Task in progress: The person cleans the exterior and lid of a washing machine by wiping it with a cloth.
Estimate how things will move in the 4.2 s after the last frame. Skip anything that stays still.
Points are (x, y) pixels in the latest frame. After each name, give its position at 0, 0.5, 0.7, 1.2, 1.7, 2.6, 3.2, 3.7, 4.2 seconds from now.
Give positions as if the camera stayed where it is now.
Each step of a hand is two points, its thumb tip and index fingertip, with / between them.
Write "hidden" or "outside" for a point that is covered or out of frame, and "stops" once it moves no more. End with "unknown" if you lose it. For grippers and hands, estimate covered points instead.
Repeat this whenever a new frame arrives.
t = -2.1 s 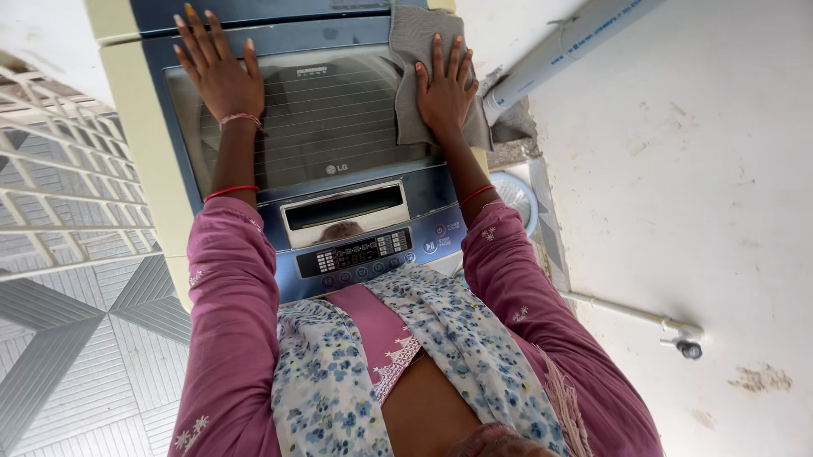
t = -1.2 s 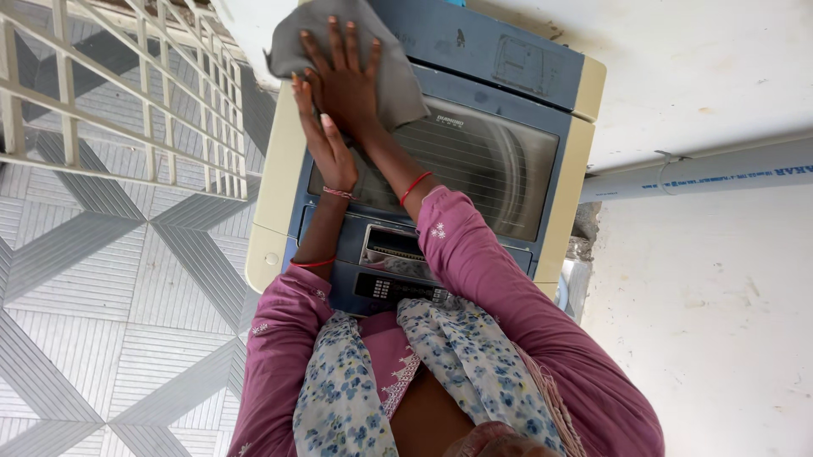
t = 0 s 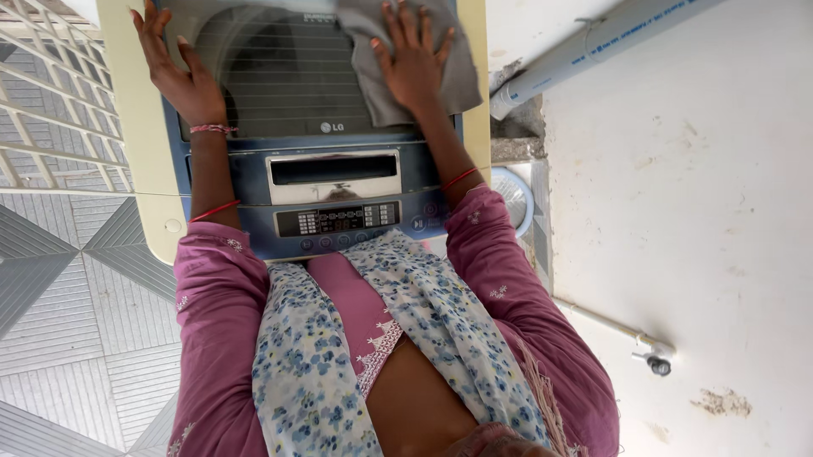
grey cleaning cloth: (410, 57) (445, 123) (444, 127) (268, 71) (200, 112) (455, 137) (416, 166) (288, 169) (223, 179)
left hand: (178, 42)/(162, 12) (216, 84)/(186, 51) (212, 122)/(180, 93) (201, 114)/(159, 85) (196, 135)/(168, 88) (203, 114)/(173, 89) (191, 153)/(158, 127) (180, 158)/(155, 130) (191, 195)/(170, 158)
right hand: (377, 44)/(388, 9) (421, 115)/(443, 85) (413, 119)/(442, 89) (226, 91)/(235, 34) (185, 158)/(154, 121) (448, 143)/(448, 117) (393, 172)/(395, 146) (261, 198)/(249, 159) (183, 197)/(161, 160)

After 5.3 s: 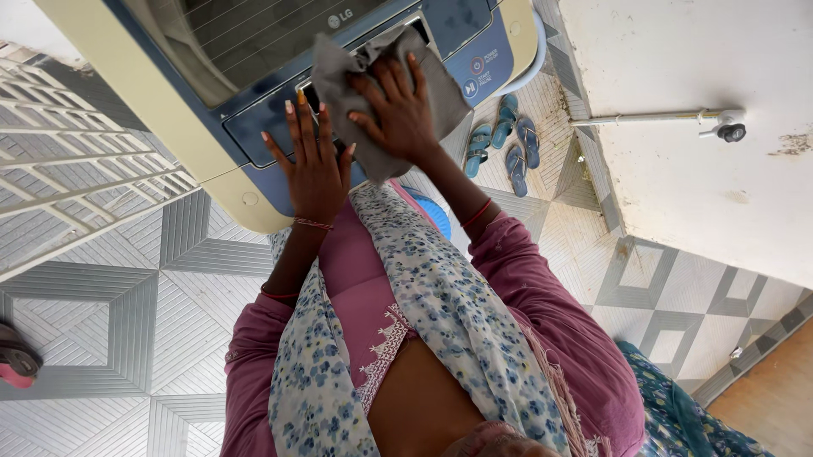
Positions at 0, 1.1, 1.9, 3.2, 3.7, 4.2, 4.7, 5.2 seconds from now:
grey cleaning cloth: (389, 102) (493, 49) (326, 109) (264, 126) (313, 132) (269, 162) (208, 139) (229, 173)
left hand: (351, 143)/(320, 106) (361, 120)/(333, 85) (332, 124)/(303, 97) (306, 128)/(267, 92) (358, 144)/(327, 109) (294, 179)/(267, 151) (199, 146)/(161, 104) (246, 198)/(202, 176)
right hand: (352, 113)/(354, 74) (508, 19)/(513, 36) (301, 156)/(300, 118) (372, 119)/(407, 45) (355, 140)/(337, 121) (287, 190)/(270, 156) (175, 146)/(154, 102) (247, 214)/(232, 168)

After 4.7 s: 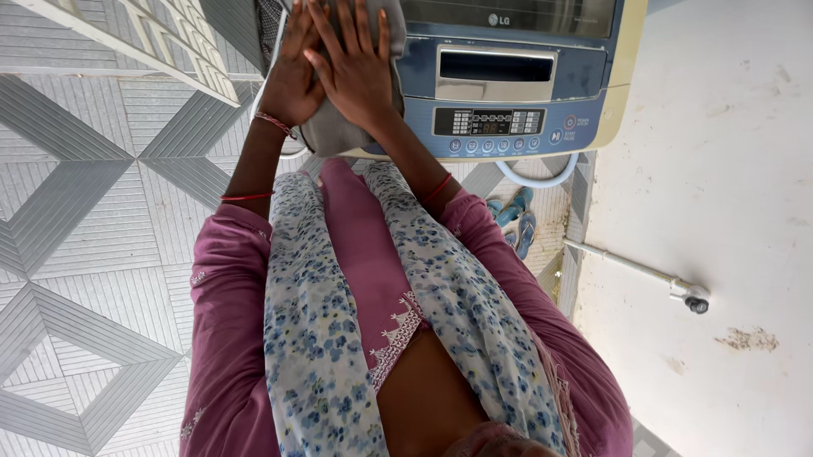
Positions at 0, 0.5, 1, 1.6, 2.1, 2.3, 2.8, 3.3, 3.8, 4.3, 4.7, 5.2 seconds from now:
grey cleaning cloth: (343, 70) (344, 107) (329, 39) (332, 82) outside outside outside outside outside outside outside (539, 55)
left hand: (332, 71)/(329, 18) (344, 137)/(319, 96) (335, 16)/outside (329, 86)/(313, 38) outside outside outside outside outside outside outside (575, 61)/(566, 48)
right hand: (314, 58)/(321, 13) (336, 151)/(351, 105) (332, 24)/outside (328, 86)/(353, 42) outside outside outside outside outside outside outside (573, 68)/(554, 78)

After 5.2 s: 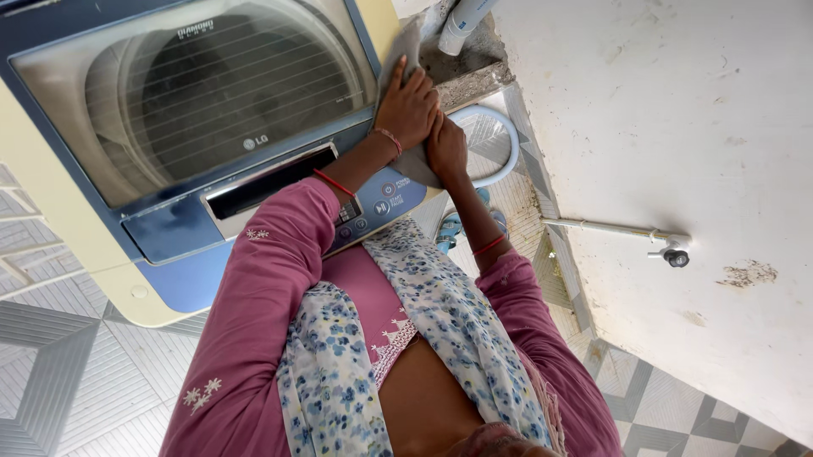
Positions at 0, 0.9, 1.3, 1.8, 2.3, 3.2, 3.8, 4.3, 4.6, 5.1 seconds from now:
grey cleaning cloth: (406, 112) (313, 195) (284, 211) (294, 221) (268, 242) (415, 166) (343, 202) (224, 235) (232, 213) (197, 146)
left hand: (437, 104)/(427, 96) (329, 213)/(317, 181) (301, 217)/(281, 188) (292, 209)/(269, 195) (259, 234)/(236, 215) (421, 185)/(406, 147) (355, 246)/(331, 204) (228, 260)/(193, 232) (226, 235)/(201, 207) (182, 135)/(156, 106)
right hand: (438, 112)/(430, 122) (333, 208)/(332, 170) (305, 213)/(303, 177) (295, 212)/(303, 188) (249, 225)/(261, 205) (419, 200)/(423, 164) (349, 252)/(354, 189) (225, 278)/(205, 221) (220, 256)/(216, 214) (181, 156)/(174, 113)

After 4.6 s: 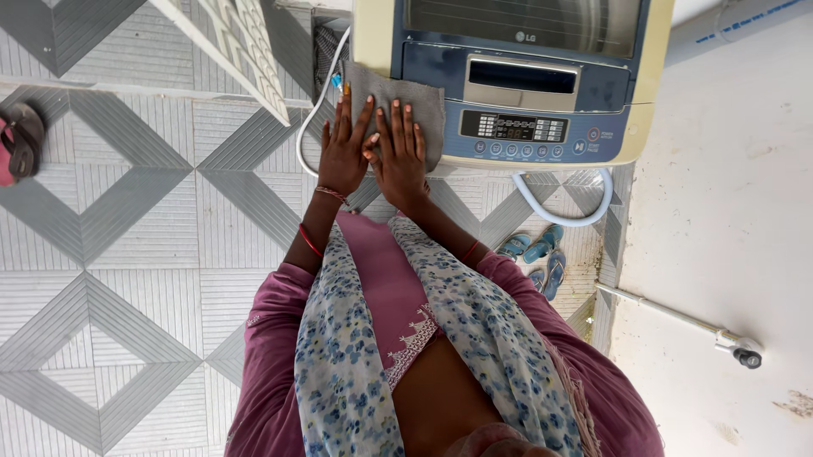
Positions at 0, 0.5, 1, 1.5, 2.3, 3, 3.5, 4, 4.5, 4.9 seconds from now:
grey cleaning cloth: (394, 117) (393, 43) (345, 3) outside outside outside outside (542, 28) (456, 23) (364, 12)
left hand: (377, 134)/(370, 99) (388, 26)/outside (298, 6)/outside (295, 13)/outside outside outside outside outside outside outside
right hand: (366, 149)/(380, 111) (378, 45)/(392, 3) (324, 8)/outside outside outside outside outside (553, 20)/(576, 2) (432, 24)/outside (329, 21)/outside

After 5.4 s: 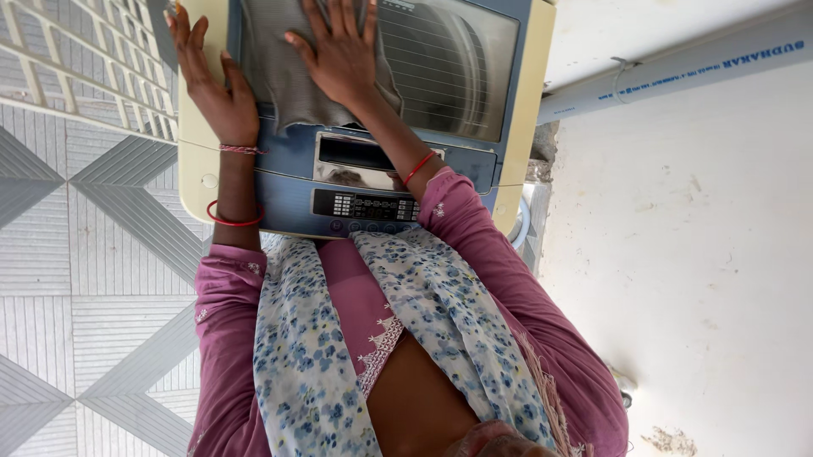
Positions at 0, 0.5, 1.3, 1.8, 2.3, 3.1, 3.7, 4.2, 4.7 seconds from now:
grey cleaning cloth: (320, 61) (511, 82) (318, 10) (379, 45) (518, 75) (446, 40) outside (265, 5) (295, 11)
left hand: (220, 54)/(201, 18) (242, 57)/(245, 33) (259, 37)/(233, 6) (266, 47)/(243, 16) (269, 58)/(261, 31) (263, 54)/(260, 39) (254, 48)/(227, 10) (249, 54)/(235, 17) (244, 48)/(216, 10)
right hand: (293, 39)/outside (500, 51)/(531, 24) outside (333, 27)/outside (524, 34)/(530, 24) (404, 20)/outside outside (206, 36)/outside (240, 32)/outside

